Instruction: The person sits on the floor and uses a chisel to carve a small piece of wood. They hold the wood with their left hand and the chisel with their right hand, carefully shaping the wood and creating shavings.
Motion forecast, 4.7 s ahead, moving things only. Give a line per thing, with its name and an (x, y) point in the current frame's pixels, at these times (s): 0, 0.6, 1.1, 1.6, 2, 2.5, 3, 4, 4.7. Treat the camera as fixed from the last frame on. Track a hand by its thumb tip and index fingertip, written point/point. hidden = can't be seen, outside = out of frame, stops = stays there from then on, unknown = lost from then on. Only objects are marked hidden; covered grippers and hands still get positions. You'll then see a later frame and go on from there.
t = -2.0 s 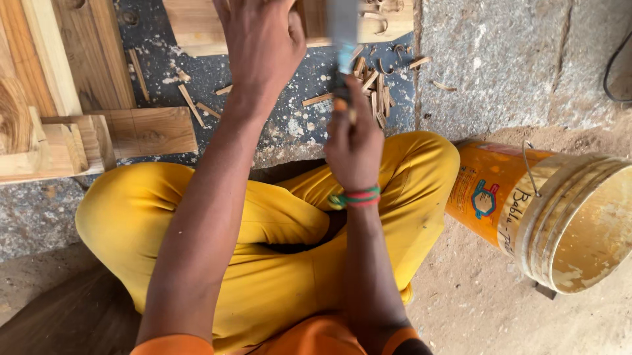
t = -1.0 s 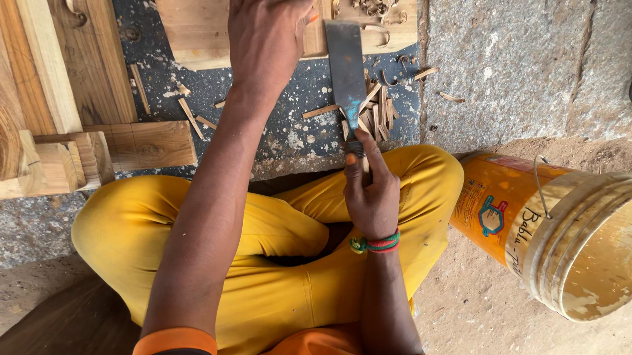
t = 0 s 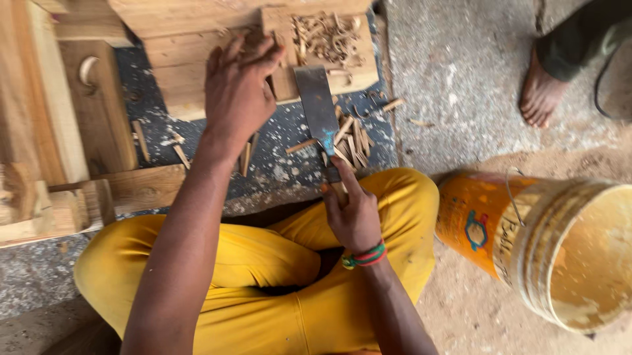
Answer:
wide flat chisel: (327, 138) (307, 139) (304, 137) (304, 137) (304, 136) (303, 139) (303, 137) (303, 136) (292, 96)
left hand: (259, 83)/(280, 50) (263, 81)/(278, 49) (265, 77)/(277, 50) (266, 77)/(276, 49) (266, 76)/(277, 50) (266, 77)/(277, 51) (265, 75)/(275, 50) (289, 105)/(291, 92) (279, 80)/(288, 60)
right hand: (324, 184)/(333, 154) (307, 184)/(315, 156) (305, 183)/(311, 154) (306, 183)/(313, 155) (305, 183)/(312, 156) (305, 183)/(310, 153) (306, 184)/(311, 157) (304, 182)/(310, 152) (287, 145)/(295, 115)

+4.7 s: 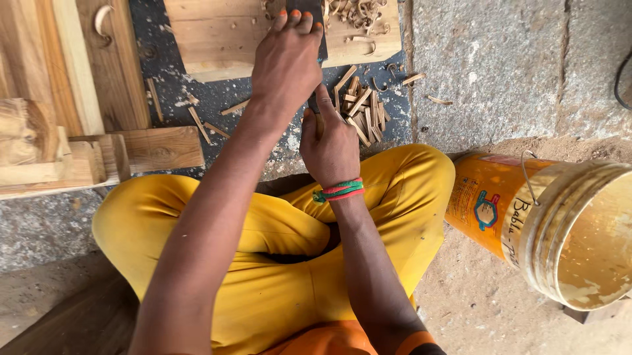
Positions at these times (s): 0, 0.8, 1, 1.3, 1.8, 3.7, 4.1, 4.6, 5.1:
wide flat chisel: (318, 65) (349, 114) (344, 116) (342, 115) (341, 115) (319, 74) (355, 117) (342, 118) (336, 112)
left hand: (304, 48)/(315, 28) (299, 35)/(312, 22) (291, 32)/(309, 20) (292, 33)/(303, 22) (294, 41)/(307, 18) (287, 43)/(304, 1) (298, 42)/(307, 23) (300, 35)/(308, 19) (282, 36)/(308, 14)
right hand: (310, 115)/(321, 83) (343, 158)/(353, 136) (340, 161)/(351, 136) (336, 161)/(347, 135) (334, 163)/(346, 136) (319, 120)/(329, 88) (345, 162)/(353, 140) (333, 165)/(347, 136) (333, 160)/(343, 132)

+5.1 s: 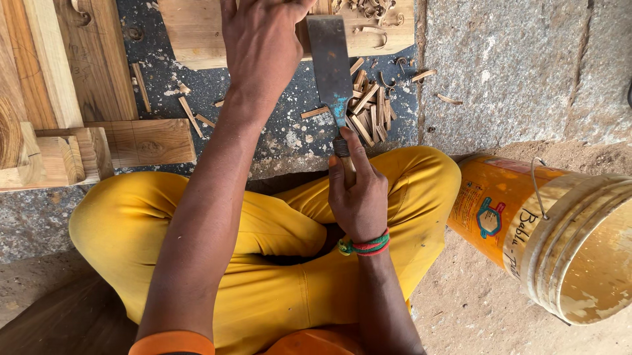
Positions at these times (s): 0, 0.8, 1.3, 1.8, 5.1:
left hand: (282, 18)/outside (292, 30)/(305, 5) (294, 27)/(305, 6) (301, 34)/(316, 13) (294, 22)/(316, 2)
right hand: (333, 158)/(345, 129) (327, 157)/(339, 127) (327, 155)/(338, 126) (323, 153)/(332, 117) (328, 151)/(335, 114)

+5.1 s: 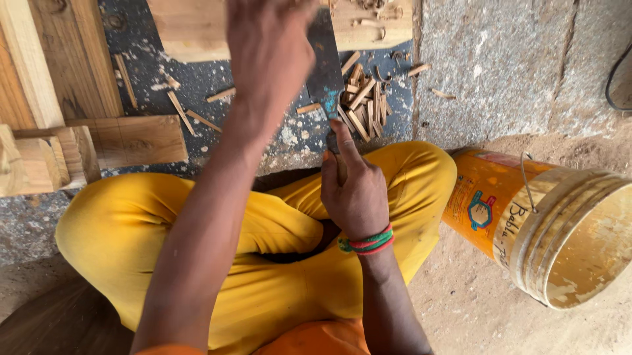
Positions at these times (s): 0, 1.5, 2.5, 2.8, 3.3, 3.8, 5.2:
wide flat chisel: (331, 100) (340, 107) (333, 98) (330, 99) (325, 58) (344, 110) (387, 103)
right hand: (329, 153)/(336, 115) (337, 159)/(346, 127) (331, 152)/(340, 115) (326, 142)/(340, 105) (321, 116)/(333, 80) (342, 164)/(351, 131) (370, 151)/(379, 127)

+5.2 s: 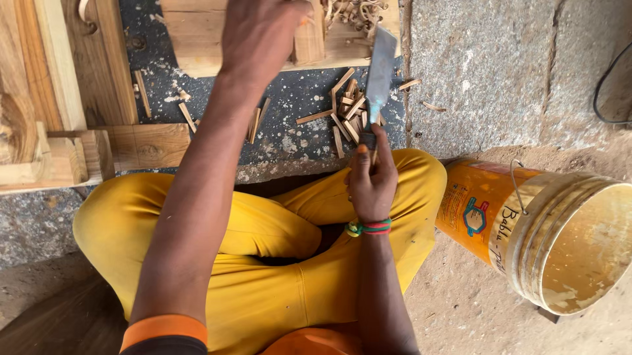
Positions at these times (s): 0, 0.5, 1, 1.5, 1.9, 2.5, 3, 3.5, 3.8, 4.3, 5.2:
wide flat chisel: (375, 104) (407, 113) (450, 100) (474, 100) (463, 99) (439, 107) (422, 123) (414, 112) (410, 120) (411, 114) (404, 101)
small wooden peg: hidden (288, 28) (220, 100) (239, 126) (239, 126) (239, 126) hidden hidden hidden hidden hidden
small wooden peg: hidden hidden hidden hidden hidden (325, 121) (291, 101) (267, 60) (275, 67) (284, 58) (306, 2)
left hand: (295, 10)/outside (286, 24)/(284, 2) (222, 112)/(226, 97) (310, 137)/(321, 129) (315, 119)/(327, 111) (314, 118)/(313, 111) (276, 92)/(274, 78) (267, 78)/(258, 57) (263, 72)/(259, 59) (278, 52)/(270, 36) (308, 15)/outside
right hand: (361, 148)/(370, 127) (393, 162)/(402, 135) (426, 140)/(445, 117) (444, 144)/(459, 119) (437, 145)/(455, 122) (420, 152)/(436, 128) (403, 164)/(415, 140) (395, 160)/(410, 135) (393, 160)/(405, 137) (394, 156)/(406, 133) (393, 143)/(403, 122)

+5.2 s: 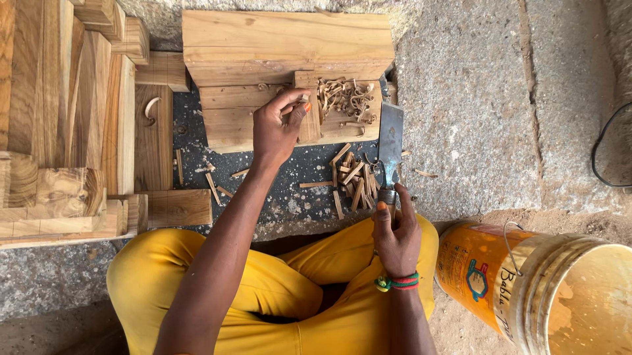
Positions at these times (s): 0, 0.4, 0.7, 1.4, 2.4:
small wooden peg: (304, 99) (298, 102) (298, 110) (300, 113) (306, 102)
left hand: (307, 107)/(308, 91) (301, 102)/(290, 79) (299, 101)/(298, 88) (290, 93)/(298, 101) (314, 126)/(308, 117)

